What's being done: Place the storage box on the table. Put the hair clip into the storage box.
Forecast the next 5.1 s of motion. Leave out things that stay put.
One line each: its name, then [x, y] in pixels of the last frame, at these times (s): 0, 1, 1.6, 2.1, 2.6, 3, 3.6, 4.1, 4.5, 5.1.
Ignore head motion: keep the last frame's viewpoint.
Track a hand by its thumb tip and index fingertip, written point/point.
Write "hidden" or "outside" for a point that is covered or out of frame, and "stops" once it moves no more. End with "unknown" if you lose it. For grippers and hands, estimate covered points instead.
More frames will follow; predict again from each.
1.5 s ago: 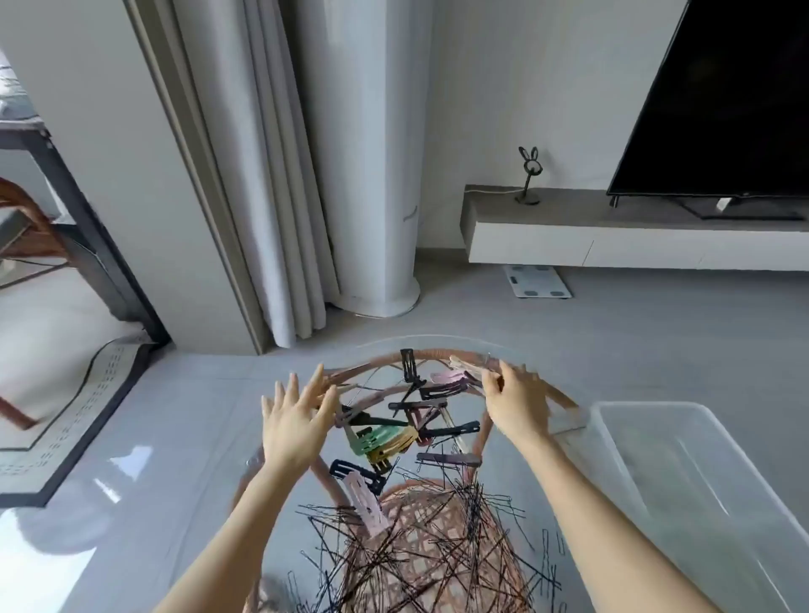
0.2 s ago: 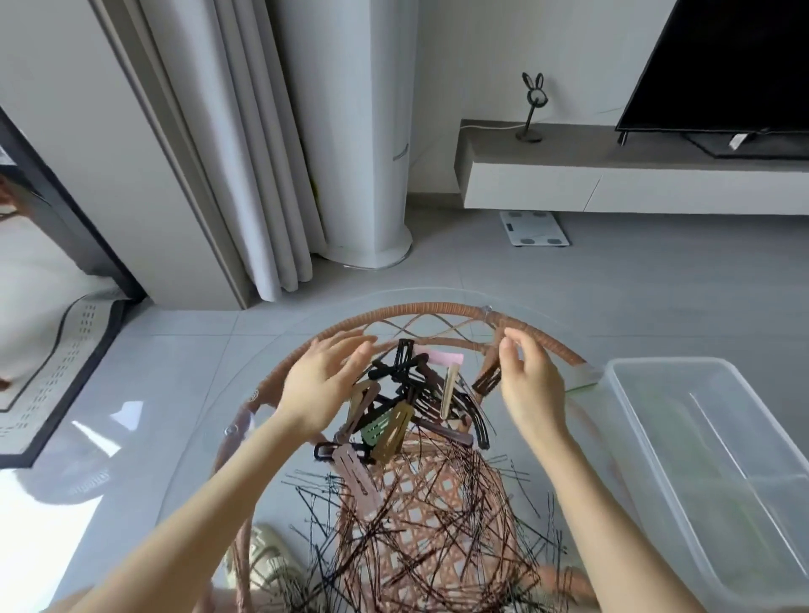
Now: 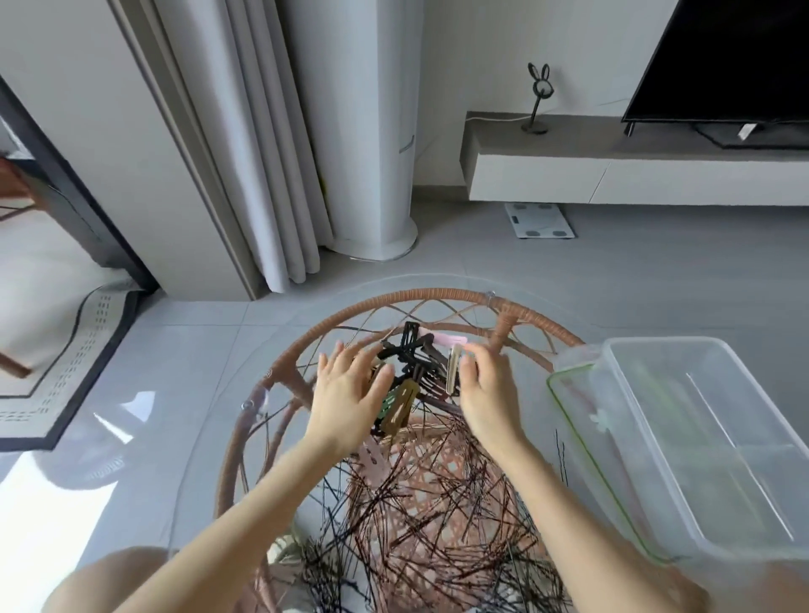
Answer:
clear plastic storage box: [702, 442] [702, 442] [702, 442] [702, 442] [702, 442] [702, 442] [717, 449] [651, 417] [622, 394] [627, 389]
clear lid with green seal: [645, 461] [645, 461] [645, 461] [645, 461] [645, 461] [645, 461] [645, 461] [657, 478] [655, 485] [656, 468]
pile of black bobby pins: [423, 525] [454, 604] [455, 574] [429, 545] [439, 525] [403, 534] [412, 537] stops
beige and brown hair clips: [453, 369] [449, 390] [449, 390] [449, 390] [449, 390] [449, 390] [449, 390] hidden hidden hidden
left hand: [393, 363]/[384, 341] outside/[461, 550] outside/[442, 528] outside [427, 514]/[412, 446] [360, 473]/[368, 459] [438, 431]/[432, 411] [493, 405]/[496, 378] [478, 379]/[481, 358] [410, 349]/[410, 333]
right hand: [461, 353]/[453, 352] outside/[478, 538] [522, 499]/[536, 458] [588, 601]/[560, 540] [489, 471]/[501, 435] [437, 495]/[431, 461] [629, 464]/[660, 437] [623, 462]/[599, 426] [581, 407]/[577, 379] [408, 373]/[434, 339]

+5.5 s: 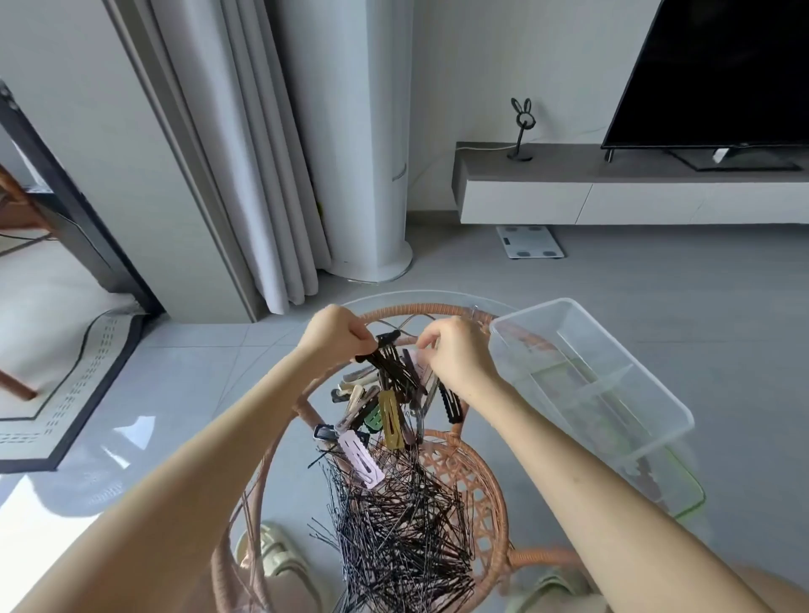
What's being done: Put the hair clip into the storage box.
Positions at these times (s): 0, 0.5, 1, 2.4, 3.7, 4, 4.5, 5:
crossed long black hair clips: [383, 351] [402, 324] [561, 323] [549, 367] hidden hidden hidden hidden
beige and brown hair clips: [427, 386] [543, 315] [550, 368] [550, 368] hidden hidden hidden hidden
pink hair clip: [436, 363] [436, 363] hidden [419, 342] hidden [530, 345] stops
bunch of cream and dark hair clips: hidden hidden hidden hidden [358, 404] [358, 399] [358, 391] [340, 367]
left hand: [371, 342]/[374, 342] [381, 304]/[385, 307] [531, 301]/[535, 309] [357, 380]/[353, 380] [446, 323]/[442, 309] [362, 399]/[354, 368] [351, 402]/[340, 401] [342, 369]/[323, 380]
right hand: [416, 350]/[410, 354] [545, 291]/[544, 286] [642, 304]/[619, 297] [417, 350]/[409, 339] [537, 336]/[527, 323] [450, 409]/[414, 359] [430, 396]/[418, 397] [438, 389]/[430, 393]

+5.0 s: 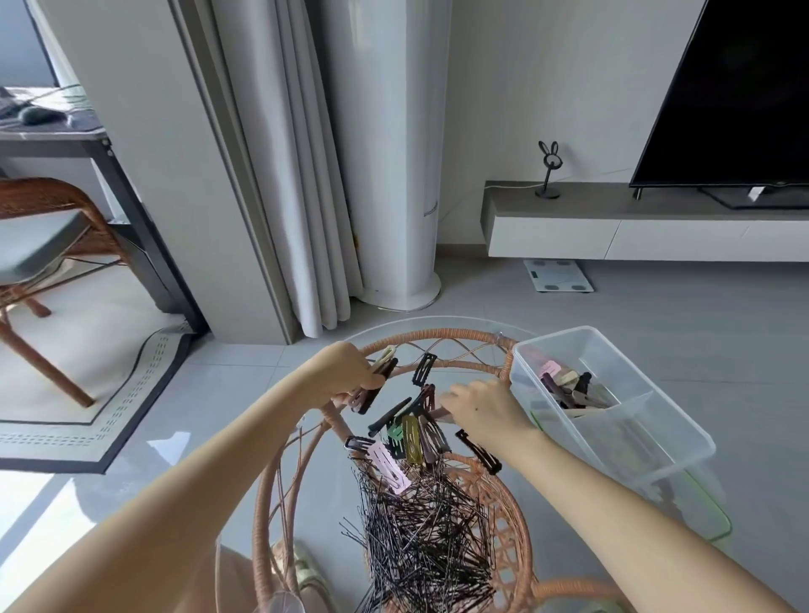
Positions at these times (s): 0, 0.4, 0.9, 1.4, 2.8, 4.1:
bunch of cream and dark hair clips: [374, 379] [459, 339] [563, 361] [569, 374] hidden hidden
gray-brown hair clips: [440, 412] [522, 340] [557, 391] [571, 391] hidden hidden
bunch of mustard, green and black clips: [406, 439] [406, 439] [406, 439] [406, 439] [530, 331] [577, 387]
black snap hair clip: [479, 451] [479, 451] [479, 451] [479, 448] [564, 368] hidden
left hand: [376, 382]/[358, 390] [464, 343]/[454, 345] [556, 342]/[551, 349] [403, 411]/[392, 389] [538, 314]/[521, 318] [415, 438]/[398, 416]
right hand: [463, 406]/[455, 410] [549, 342]/[553, 339] [592, 370]/[575, 356] [472, 439]/[483, 402] [579, 361]/[567, 351] [425, 381]/[415, 362]

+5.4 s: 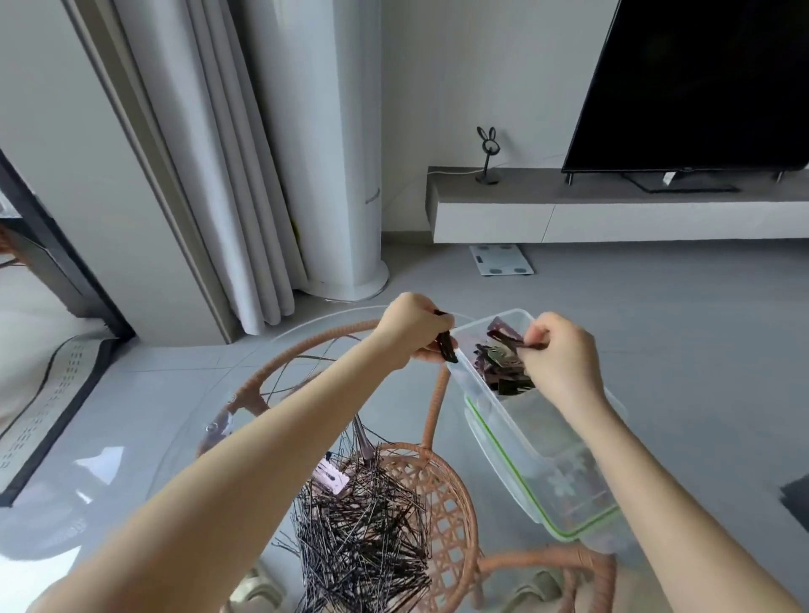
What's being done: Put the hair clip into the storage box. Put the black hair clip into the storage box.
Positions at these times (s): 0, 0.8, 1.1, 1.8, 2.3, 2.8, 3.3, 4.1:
pile of black bobby pins: [360, 533] [360, 533] [360, 533] [360, 533] [360, 533] [360, 533] [354, 572] [362, 543]
lilac snap hair clip: [330, 475] [330, 475] [330, 464] [332, 405] [495, 349] hidden hidden hidden
black and red-brown snap clips: [506, 335] [517, 348] hidden hidden hidden hidden hidden hidden
dark brown long hair clip: [362, 439] [362, 439] [355, 421] [397, 412] [521, 348] hidden hidden hidden
left hand: [448, 320]/[446, 325] [311, 477]/[314, 422] [329, 468]/[313, 438] [321, 389]/[315, 403] [472, 324]/[468, 345] [361, 397]/[370, 391] [358, 477]/[367, 458] [339, 536]/[346, 495]
right hand: [531, 351]/[524, 346] [348, 470]/[373, 415] [345, 429]/[367, 415] [384, 401]/[392, 405] [529, 323]/[516, 347] [402, 434]/[401, 408] [377, 564]/[381, 474] [386, 528]/[380, 491]

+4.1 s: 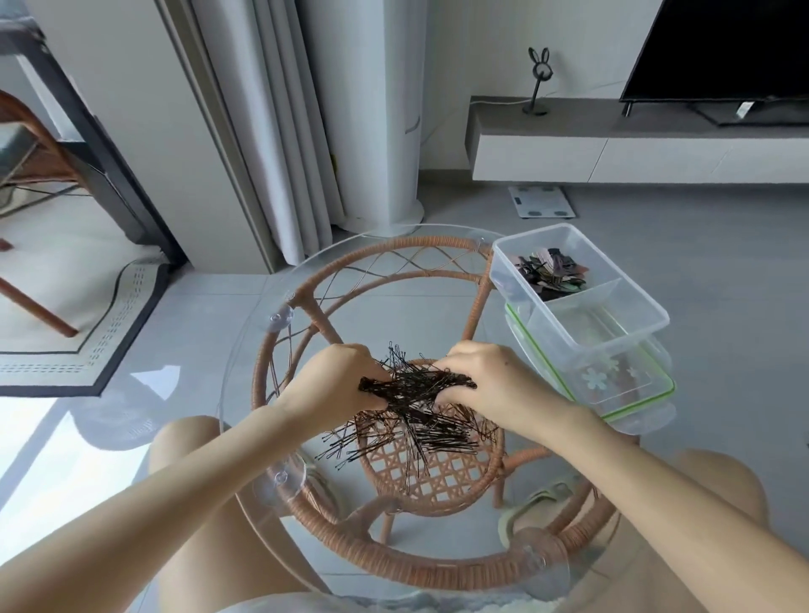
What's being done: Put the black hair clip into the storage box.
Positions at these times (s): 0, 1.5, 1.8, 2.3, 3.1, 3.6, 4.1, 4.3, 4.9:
pile of black bobby pins: [411, 404] [409, 400] [409, 400] [409, 400] [417, 411] [394, 404] [416, 413] [416, 413] [401, 411]
bunch of black bobby pins: [449, 383] [573, 313] [585, 325] stops
bunch of black bobby pins: [377, 388] [486, 275] [569, 272] [603, 331] [586, 326] stops
left hand: [390, 399]/[395, 371] [478, 247]/[483, 259] [562, 243]/[563, 254] [590, 318]/[596, 333] [450, 319]/[455, 305] [367, 330]/[370, 330] [488, 339]/[500, 327] [505, 341]/[519, 322] [428, 332]/[435, 319]
right hand: [433, 392]/[427, 366] [571, 322]/[564, 313] [593, 314]/[562, 301] [676, 264]/[650, 266] [473, 353]/[485, 321] [458, 372]/[459, 352] [581, 407]/[560, 393] [584, 411]/[564, 389] [557, 409]/[537, 397]

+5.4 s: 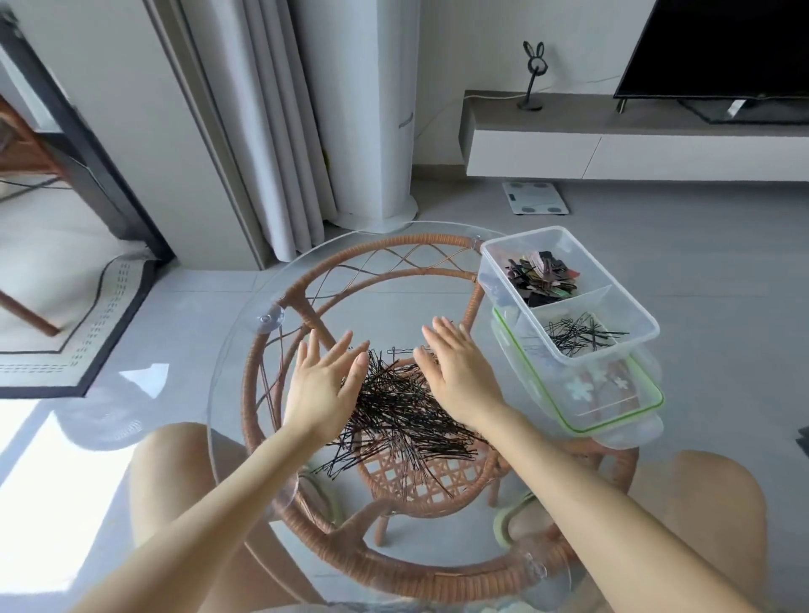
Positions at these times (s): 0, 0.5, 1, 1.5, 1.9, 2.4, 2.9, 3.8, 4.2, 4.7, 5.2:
pile of black bobby pins: [398, 411] [403, 417] [396, 412] [398, 401] [399, 400] [403, 407] [403, 407] [403, 407] [395, 398] [381, 389] [397, 419]
bunch of black bobby pins: hidden hidden hidden [429, 405] [446, 372] [483, 320] [564, 336] [581, 334] stops
bunch of black bobby pins: hidden hidden hidden [375, 395] [365, 370] [388, 311] [513, 276] [581, 334] stops
left hand: [367, 355]/[369, 336] [377, 362]/[376, 339] [386, 440]/[377, 355] [379, 413]/[387, 379] [368, 358]/[373, 348] [385, 299]/[389, 288] [511, 271]/[505, 276] [556, 271]/[575, 278] [365, 356]/[366, 336] [378, 349]/[361, 325] [389, 348]/[392, 339]
right hand: [417, 345]/[424, 323] [462, 390]/[459, 368] [403, 462]/[430, 353] [423, 416]/[425, 393] [447, 373]/[453, 358] [496, 328]/[491, 314] [574, 328]/[557, 321] [635, 289]/[607, 285] [453, 389]/[461, 354] [393, 381]/[403, 361] [408, 359]/[417, 331]

